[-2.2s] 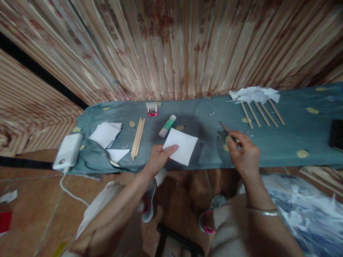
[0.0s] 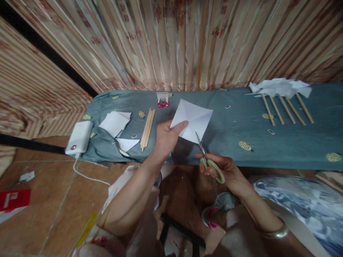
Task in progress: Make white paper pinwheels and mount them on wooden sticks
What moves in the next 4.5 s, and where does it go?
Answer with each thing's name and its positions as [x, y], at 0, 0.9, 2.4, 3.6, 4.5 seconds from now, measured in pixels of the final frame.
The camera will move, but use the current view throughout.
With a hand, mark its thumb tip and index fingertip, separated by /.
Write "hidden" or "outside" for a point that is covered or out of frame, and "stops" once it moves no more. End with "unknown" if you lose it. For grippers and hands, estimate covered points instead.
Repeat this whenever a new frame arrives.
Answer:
white paper square with diagonal creases: [190, 121] [190, 121] [194, 127] [187, 121] [209, 147]
scissors with light green handles: [206, 158] [205, 157] [206, 157] [206, 159] [233, 141]
left hand: [188, 123]/[186, 126] [188, 123]/[185, 125] [192, 128]/[190, 130] [186, 124]/[183, 126] [203, 138]/[199, 133]
right hand: [206, 169]/[196, 159] [204, 169]/[196, 160] [203, 169]/[197, 160] [203, 172]/[197, 164] [219, 149]/[224, 141]

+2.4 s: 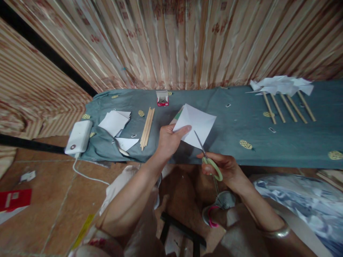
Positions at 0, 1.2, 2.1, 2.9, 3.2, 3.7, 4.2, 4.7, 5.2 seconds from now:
white paper square with diagonal creases: [194, 126] [187, 120] [211, 146] [202, 134] [189, 121] [191, 124] stops
scissors with light green handles: [206, 156] [207, 158] [234, 140] [225, 141] [208, 158] [204, 160] stops
left hand: [192, 127]/[190, 129] [186, 122]/[183, 124] [203, 137]/[199, 132] [205, 138]/[200, 138] [192, 127]/[188, 126] [194, 129]/[190, 129] stops
right hand: [203, 168]/[197, 159] [203, 171]/[198, 163] [220, 148]/[225, 139] [214, 147]/[215, 143] [200, 168]/[198, 160] [196, 171]/[193, 163] stops

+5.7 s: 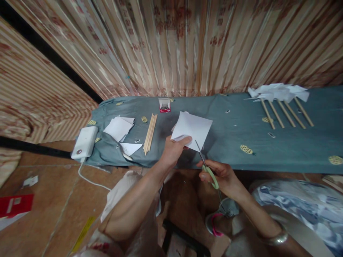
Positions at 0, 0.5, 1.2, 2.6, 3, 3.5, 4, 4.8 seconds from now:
white paper square with diagonal creases: [191, 130] [195, 133] [197, 135] [187, 126] [210, 152] [218, 149] [231, 136] [195, 123]
scissors with light green handles: [205, 164] [207, 163] [207, 163] [211, 166] [242, 143] [245, 137] [263, 134] [217, 159]
left hand: [192, 138]/[190, 137] [196, 141]/[192, 140] [198, 143]/[193, 141] [190, 132]/[186, 130] [205, 155]/[201, 154] [208, 153]/[204, 159] [207, 142]/[204, 141] [188, 124]/[192, 125]
right hand: [198, 176]/[198, 169] [199, 174]/[200, 167] [200, 173]/[200, 167] [205, 175]/[203, 170] [225, 149]/[227, 140] [227, 141]/[232, 136] [242, 133]/[249, 131] [213, 165]/[205, 160]

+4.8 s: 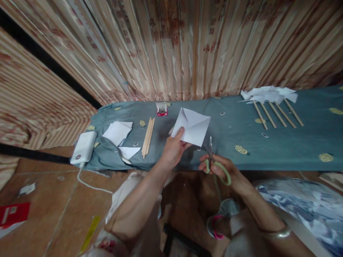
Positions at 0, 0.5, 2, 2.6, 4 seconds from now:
white paper square with diagonal creases: [190, 126] [193, 129] [192, 130] [194, 132] [197, 134]
left hand: [184, 127]/[188, 128] [189, 128]/[191, 130] [187, 129]/[190, 132] [189, 131]/[192, 133] [193, 133]/[194, 135]
right hand: [208, 166]/[201, 162] [202, 171]/[199, 167] stops

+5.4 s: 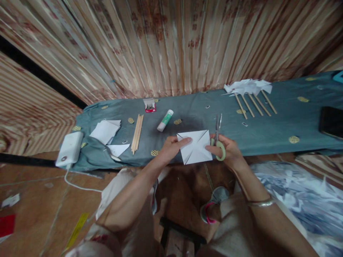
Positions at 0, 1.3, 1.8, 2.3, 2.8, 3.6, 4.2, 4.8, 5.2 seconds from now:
white paper square with diagonal creases: [195, 146] [182, 124] [185, 125] [184, 125] [182, 126] [182, 126] [185, 128] stops
scissors with light green handles: [217, 140] [197, 157] [197, 156] stops
left hand: [193, 139]/[191, 143] [187, 131]/[183, 126] [189, 133]/[184, 130] [188, 132]/[183, 129] [185, 132]/[182, 129] [185, 132]/[181, 129] [187, 134]/[184, 131] stops
right hand: [204, 148]/[207, 140] [189, 163]/[189, 162] [190, 162]/[191, 162] [189, 163]/[190, 161] stops

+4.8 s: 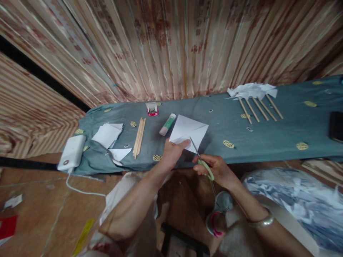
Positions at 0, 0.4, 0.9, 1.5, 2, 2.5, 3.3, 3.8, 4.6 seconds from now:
white paper square with diagonal creases: [189, 133] [188, 133] [187, 133] [184, 130] [195, 141] [193, 141] [192, 142] stops
scissors with light green handles: [200, 159] [200, 160] [199, 160] [202, 164] [225, 138] [221, 128] [225, 132] [223, 135] [223, 135]
left hand: [191, 141]/[188, 138] [190, 142]/[187, 138] [190, 141]/[187, 139] [189, 137]/[185, 132] [193, 147]/[193, 144] [186, 146]/[193, 140] [195, 159]/[196, 146] [195, 161]/[197, 146] [196, 164]/[197, 146]
right hand: [192, 168]/[194, 166] [191, 168]/[195, 167] [190, 168]/[195, 167] [194, 172]/[196, 168] [224, 143]/[231, 139] [222, 133]/[226, 128] [223, 134]/[224, 133] [192, 133]/[194, 130] [197, 137]/[196, 135]

